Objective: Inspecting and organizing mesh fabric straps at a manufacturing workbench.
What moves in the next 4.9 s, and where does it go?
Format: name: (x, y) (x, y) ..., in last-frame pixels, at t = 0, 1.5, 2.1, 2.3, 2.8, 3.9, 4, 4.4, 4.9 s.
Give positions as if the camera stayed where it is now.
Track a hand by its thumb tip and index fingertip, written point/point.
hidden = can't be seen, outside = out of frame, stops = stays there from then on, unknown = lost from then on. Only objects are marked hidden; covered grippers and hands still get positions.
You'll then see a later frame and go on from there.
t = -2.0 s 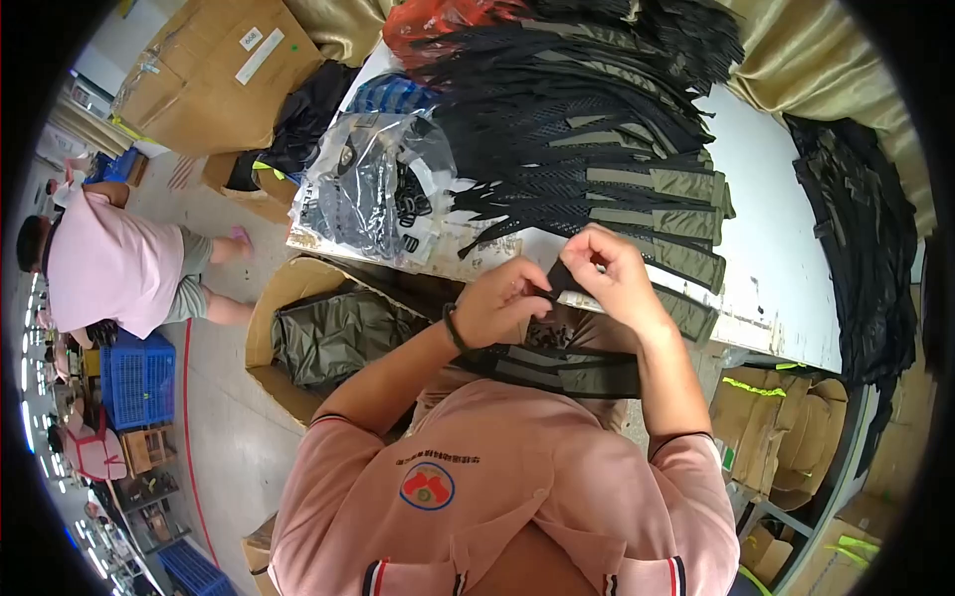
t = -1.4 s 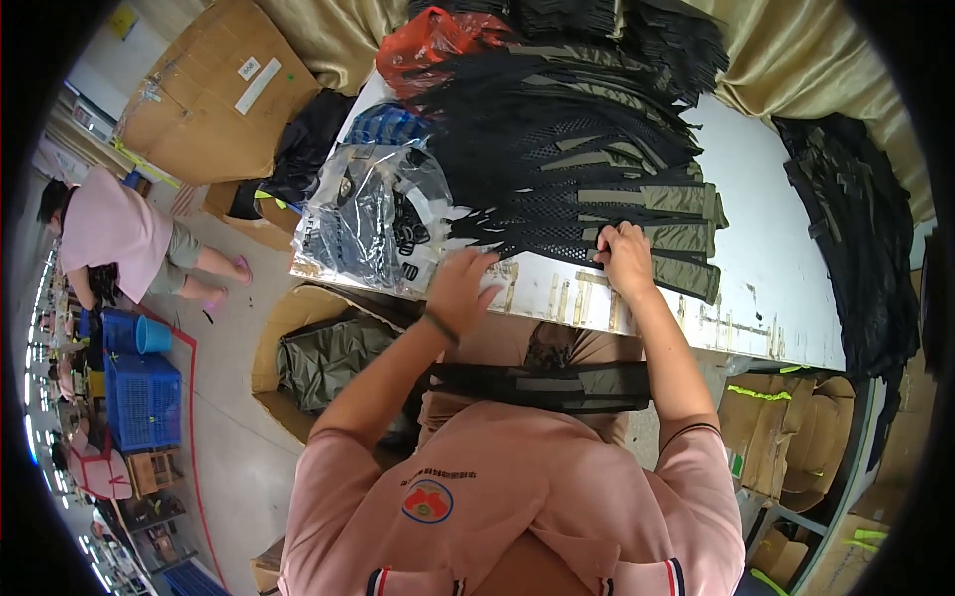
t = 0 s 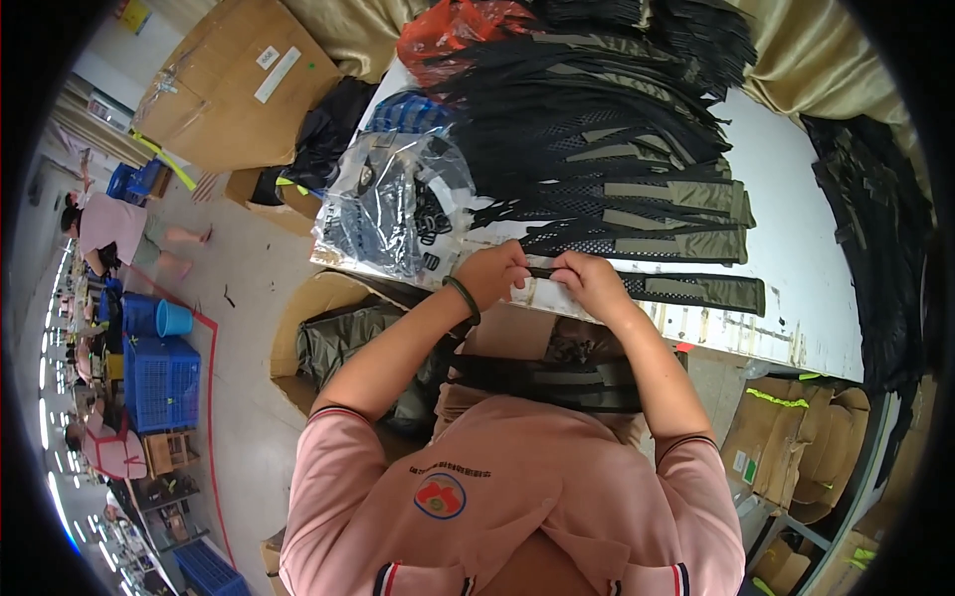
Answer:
olive and black mesh strap: (642, 286) (656, 304) (657, 298) (654, 307) (654, 302) (654, 294) (656, 295) (664, 303) (566, 358)
small black plastic buckle: hidden (553, 278) (554, 286) (556, 287) (552, 286) (578, 286) (579, 284) (580, 299) hidden
left hand: (526, 274)/(523, 270) (541, 269)/(552, 274) (550, 275)/(548, 280) (547, 272)/(547, 279) (540, 271)/(548, 272) (571, 291)/(565, 287) (575, 298)/(569, 289) (574, 311)/(576, 293) (464, 330)/(457, 310)
right hand: (556, 276)/(558, 271) (572, 287)/(564, 286) (568, 304)/(569, 298) (570, 301)/(571, 290) (569, 299)/(574, 290) (576, 293)/(591, 284) (577, 294)/(593, 285) (586, 287)/(580, 287) (634, 245)/(630, 226)

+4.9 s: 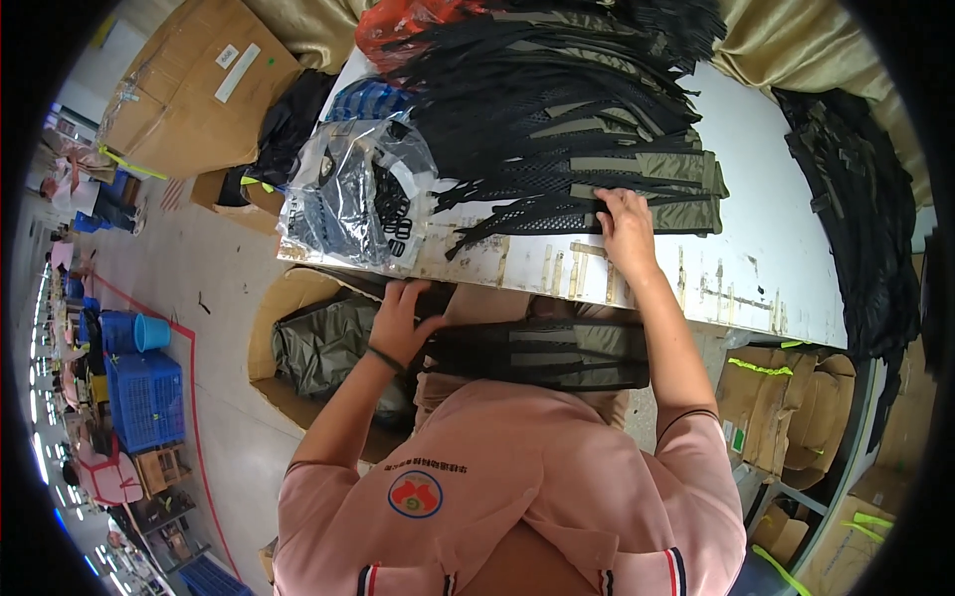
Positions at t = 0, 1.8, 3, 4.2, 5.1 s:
olive and black mesh strap: (594, 222) (626, 278) (631, 287) stops
small black plastic buckle: hidden hidden (496, 256) (521, 271) (527, 265)
left hand: (436, 316)/(427, 296) (505, 262)/(503, 256) (482, 253)/(495, 248) (511, 259)/(525, 262) (518, 246)/(534, 251)
right hand: (605, 219)/(600, 201) (531, 264)/(530, 259) (528, 267)/(524, 265) (541, 277)/(537, 271) (543, 277)/(539, 255)

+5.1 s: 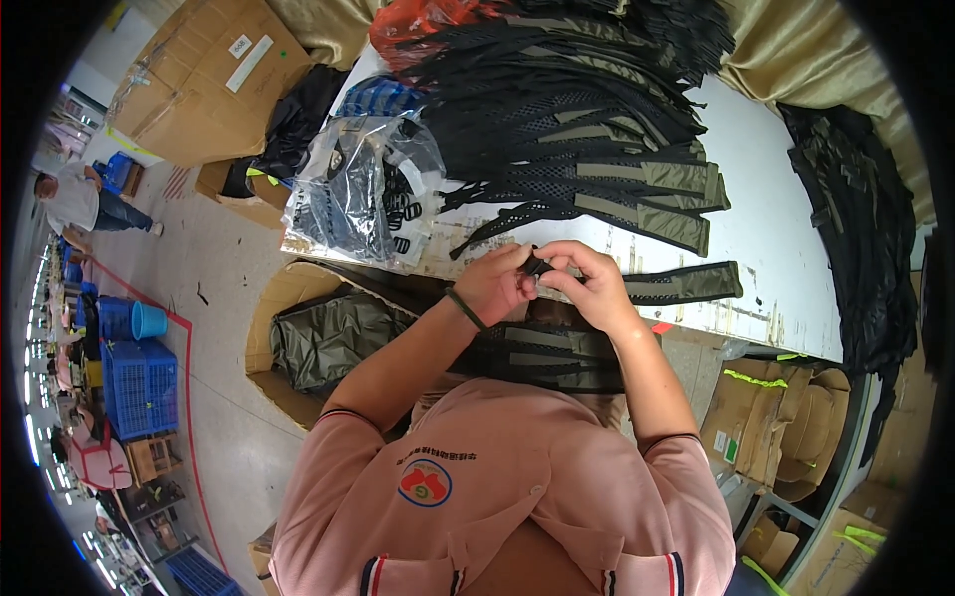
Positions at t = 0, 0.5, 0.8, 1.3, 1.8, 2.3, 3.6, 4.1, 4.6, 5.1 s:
olive and black mesh strap: (639, 289) (633, 284) (634, 285) (638, 289) (634, 285) (636, 279) (632, 269) (610, 306) (539, 332) (539, 332)
olive and black mesh strap: (594, 207) (594, 207) (594, 207) (594, 207) (594, 207) (594, 207) (594, 207) (594, 207) (599, 205) (602, 257)
left hand: (524, 246)/(539, 253) (526, 251)/(544, 260) (527, 247)/(545, 256) (534, 257)/(537, 269) (533, 246)/(530, 256) (536, 249)/(528, 250) (546, 311)/(547, 300) (519, 306)/(508, 291) (424, 309)/(411, 302) (507, 223)/(511, 218)
right hand: (547, 278)/(544, 256) (547, 276)/(544, 253) (548, 275)/(545, 252) (557, 279)/(556, 249) (545, 279)/(539, 270) (556, 274)/(562, 260) (562, 295)/(567, 290) (600, 261)/(606, 250) (597, 225)/(602, 207) (624, 273)/(614, 262)

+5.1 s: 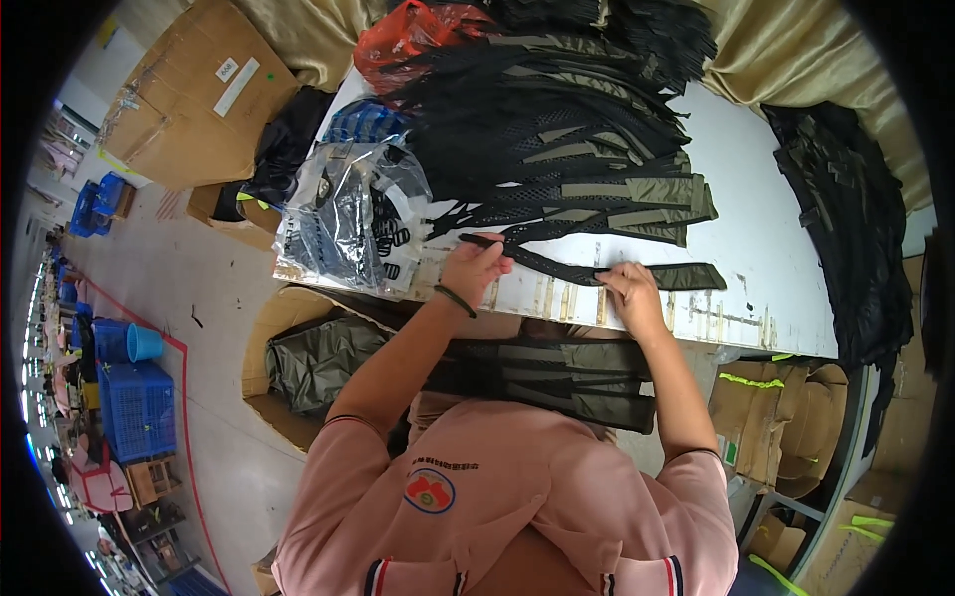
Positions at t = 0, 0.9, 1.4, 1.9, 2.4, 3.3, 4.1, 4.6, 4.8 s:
olive and black mesh strap: (591, 276) (599, 294) (607, 290) (623, 292) (619, 294) (625, 297) (621, 283) stops
small black plastic buckle: hidden hidden (406, 237) (441, 250) (492, 270) (525, 286) (548, 289) (545, 298) (549, 303)
left hand: (496, 245)/(500, 239) (461, 273)/(456, 259) (406, 251)/(403, 231) (407, 246)/(408, 238) (474, 264)/(485, 264) (509, 276)/(515, 281) (538, 288)/(533, 283) (549, 308)/(546, 290) (543, 312)/(548, 302)
right hand: (614, 289)/(604, 278) (510, 289)/(502, 277) (513, 278)/(509, 273) (534, 271)/(531, 266) (525, 285)/(522, 282) (538, 295)/(535, 287) (545, 302)/(561, 287) (561, 291)/(569, 281) (560, 291)/(554, 287)

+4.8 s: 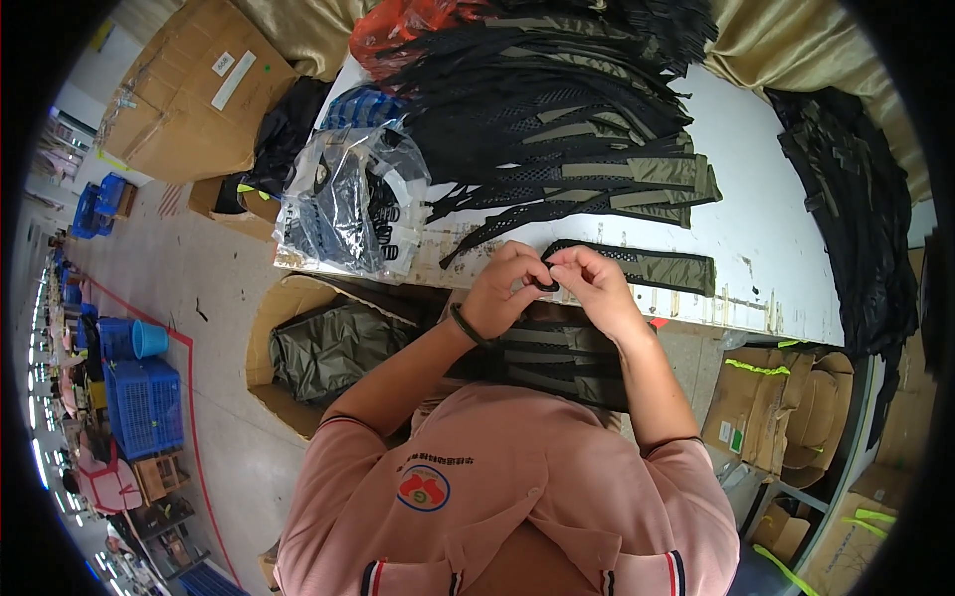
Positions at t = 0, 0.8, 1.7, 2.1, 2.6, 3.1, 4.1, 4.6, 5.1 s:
olive and black mesh strap: (624, 264) (533, 331) (545, 336) stops
olive and black mesh strap: (576, 207) (576, 207) (603, 213) (610, 249) (608, 266) (620, 274) (627, 281) (627, 282) (640, 288)
small black plastic buckle: hidden hidden hidden hidden hidden hidden (514, 249) (521, 257) (537, 256)
left hand: (541, 292)/(546, 282) (435, 329)/(431, 336) (566, 232)/(571, 219) (493, 255)/(492, 270) (486, 252)/(486, 258) (408, 215)/(412, 204) (505, 235)/(509, 243) (517, 242)/(516, 249) (530, 248)/(533, 255)
right hand: (558, 271)/(552, 267) (620, 296)/(611, 289) (613, 219)/(615, 210) (602, 251)/(609, 243) (513, 266)/(509, 254) (521, 268)/(521, 264) (529, 259)/(525, 259) (531, 271)/(529, 266) (547, 260)/(548, 260)

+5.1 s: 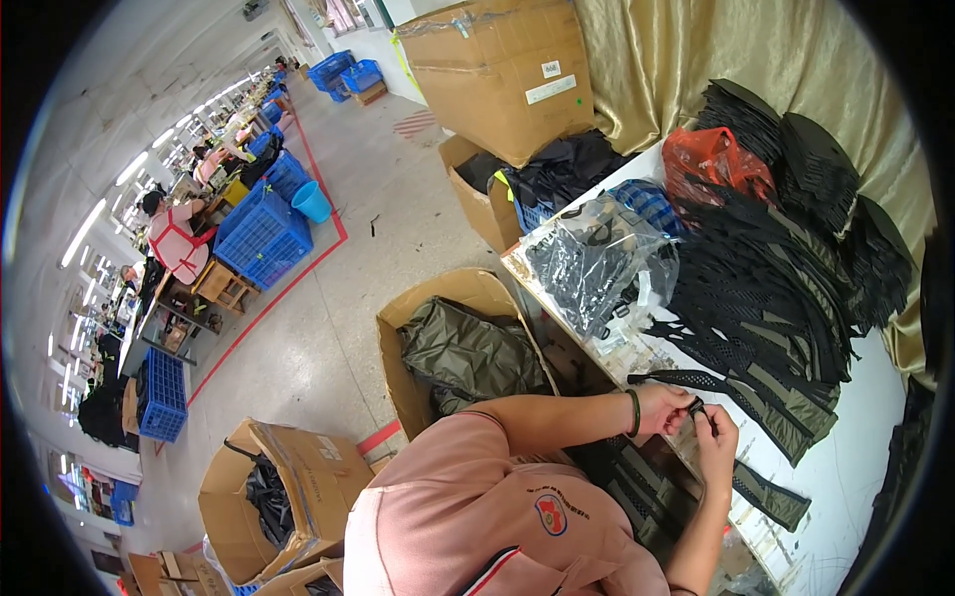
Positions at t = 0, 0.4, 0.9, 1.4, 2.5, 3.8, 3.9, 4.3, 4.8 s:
olive and black mesh strap: (740, 477) (731, 468) (737, 474) (733, 475) (738, 462) (743, 456) (743, 456) (693, 478) (653, 472)
small black plastic buckle: (695, 407) (681, 394) (692, 411) (683, 414) (693, 419) (693, 426) (694, 429) hidden hidden
left hand: (694, 398)/(691, 404) (682, 382)/(676, 393) (693, 397)/(688, 407) (690, 400)/(685, 409) (699, 406)/(692, 402) (684, 430)/(693, 420) (682, 430)/(693, 423) (643, 431)/(645, 431) (657, 369)/(659, 355)
right hand: (701, 415)/(701, 415) (692, 412)/(688, 407) (699, 421)/(692, 420) (689, 430)/(691, 429) (690, 428)/(700, 420) (709, 423)/(702, 417) (705, 428)/(701, 424) (727, 430)/(731, 428) (742, 404)/(746, 390)

